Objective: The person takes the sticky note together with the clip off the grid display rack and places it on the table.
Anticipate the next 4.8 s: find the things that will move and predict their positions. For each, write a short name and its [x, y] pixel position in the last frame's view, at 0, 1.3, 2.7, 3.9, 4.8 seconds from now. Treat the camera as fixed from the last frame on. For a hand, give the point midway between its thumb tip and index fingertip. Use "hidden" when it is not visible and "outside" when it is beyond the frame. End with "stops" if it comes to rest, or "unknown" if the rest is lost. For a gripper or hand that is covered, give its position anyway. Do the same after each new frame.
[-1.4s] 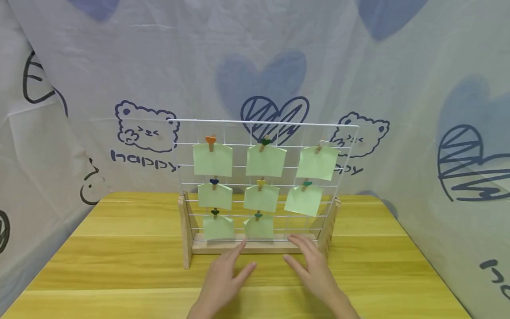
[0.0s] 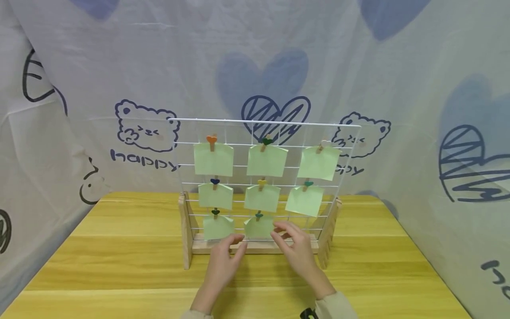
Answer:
left hand: [245, 235] [246, 226] stops
right hand: [270, 226] [260, 215] [256, 211] stops

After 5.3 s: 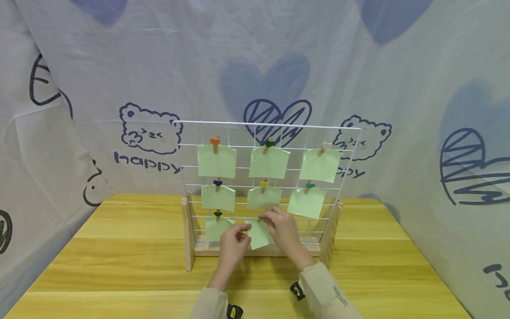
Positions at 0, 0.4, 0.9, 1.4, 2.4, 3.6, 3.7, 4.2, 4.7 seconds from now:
light green sticky note: [260, 233] [261, 233] [263, 235] [263, 237] [265, 244] [275, 254] [276, 254] [281, 258] [289, 263]
teal heart wooden clip: [261, 219] [262, 218] [265, 219] [270, 221] [277, 238] [296, 254] [298, 254] [307, 261] [314, 265]
left hand: [249, 228] [249, 230] [248, 232] [248, 232] [251, 238] [261, 248] [261, 248] [266, 251] [275, 254]
right hand: [258, 215] [262, 213] [266, 215] [269, 218] [277, 231] [294, 246] [295, 247] [303, 252] [311, 254]

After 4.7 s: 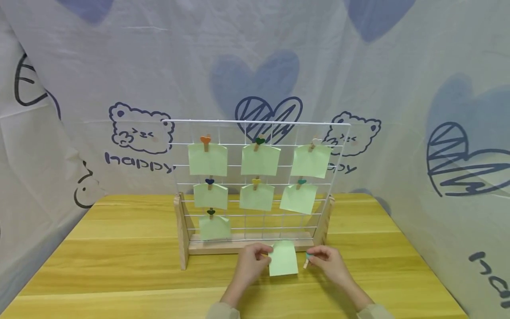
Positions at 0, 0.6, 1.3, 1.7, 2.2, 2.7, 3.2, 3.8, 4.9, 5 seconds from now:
light green sticky note: [283, 259] [291, 263] [307, 271] [316, 275] [320, 275] [321, 274] [322, 276] [316, 277] stops
teal heart wooden clip: [308, 260] [316, 263] [329, 267] [331, 269] stops
left hand: [269, 250] [276, 254] [289, 261] [296, 265] [299, 266] [300, 267] [299, 268] [297, 261] [276, 245] [274, 244]
right hand: [304, 250] [312, 253] [324, 258] [325, 258] [326, 259] [326, 259] [325, 259] [327, 255] [305, 244] [302, 242]

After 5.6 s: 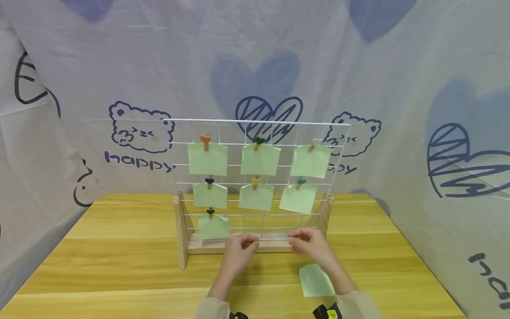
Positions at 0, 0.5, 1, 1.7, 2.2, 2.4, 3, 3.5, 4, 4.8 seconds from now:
left hand: [258, 237] [243, 233] [230, 230] [215, 227] [208, 225] [206, 224] [200, 224] [203, 223] stops
right hand: [285, 234] [269, 228] [252, 222] [228, 215] [219, 213] [218, 211] [216, 210] [215, 209] [211, 209] [210, 210]

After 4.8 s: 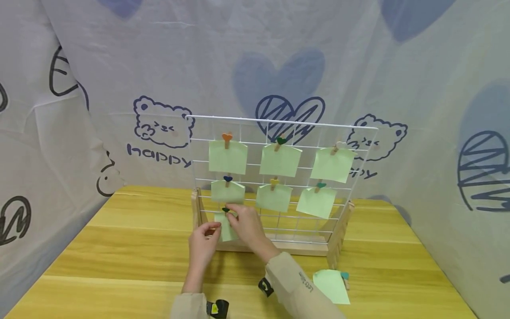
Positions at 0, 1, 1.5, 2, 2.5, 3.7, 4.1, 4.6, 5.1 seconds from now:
light green sticky note: [227, 227] [228, 227] [227, 227] [227, 227] [227, 229] [230, 234] [234, 236] [237, 239] [241, 243]
dark green heart wooden clip: [226, 211] [225, 211] [226, 212] [226, 211] [227, 211] [232, 212] [236, 217] [243, 222] [253, 226]
left hand: [221, 223] [221, 224] [220, 224] [220, 224] [219, 225] [218, 226] [222, 229] [226, 228] [228, 231]
right hand: [226, 207] [225, 207] [225, 209] [225, 208] [226, 208] [231, 207] [235, 212] [243, 216] [253, 220]

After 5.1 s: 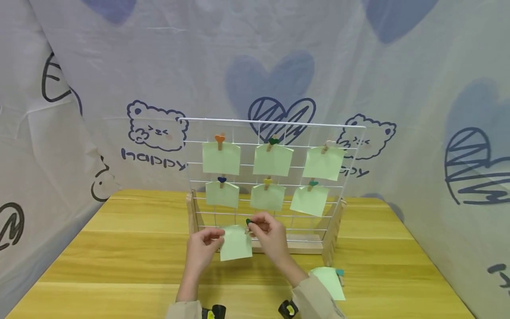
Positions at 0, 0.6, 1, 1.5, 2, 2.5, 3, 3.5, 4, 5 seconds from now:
light green sticky note: [236, 243] [245, 247] [252, 250] [260, 254] [273, 260] [278, 263] [285, 269] stops
dark green heart wooden clip: [248, 225] [261, 232] [269, 237] [280, 242] [292, 246] [302, 251] [308, 258] [306, 266] stops
left hand: [224, 232] [231, 236] [239, 237] [248, 242] [261, 247] [266, 250] [273, 256] [274, 260] stops
right hand: [248, 220] [261, 227] [269, 232] [279, 237] [290, 239] [300, 245] [305, 251] [304, 256] stops

